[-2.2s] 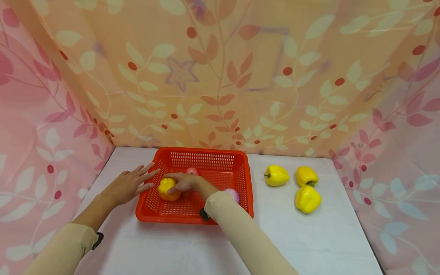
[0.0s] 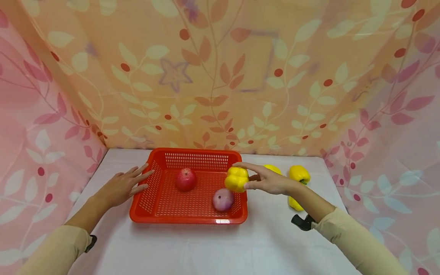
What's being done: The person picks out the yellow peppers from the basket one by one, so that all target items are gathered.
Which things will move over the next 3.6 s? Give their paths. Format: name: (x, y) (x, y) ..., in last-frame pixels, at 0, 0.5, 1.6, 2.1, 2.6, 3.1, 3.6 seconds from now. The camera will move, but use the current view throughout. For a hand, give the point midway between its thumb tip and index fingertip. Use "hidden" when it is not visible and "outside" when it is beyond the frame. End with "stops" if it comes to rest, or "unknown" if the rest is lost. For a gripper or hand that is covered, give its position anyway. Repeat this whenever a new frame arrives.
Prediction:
yellow bell pepper: (236, 180) (260, 179) (272, 196) stops
right hand: (238, 176) (263, 176) (273, 192) (273, 192) (273, 192) (274, 190) (293, 168)

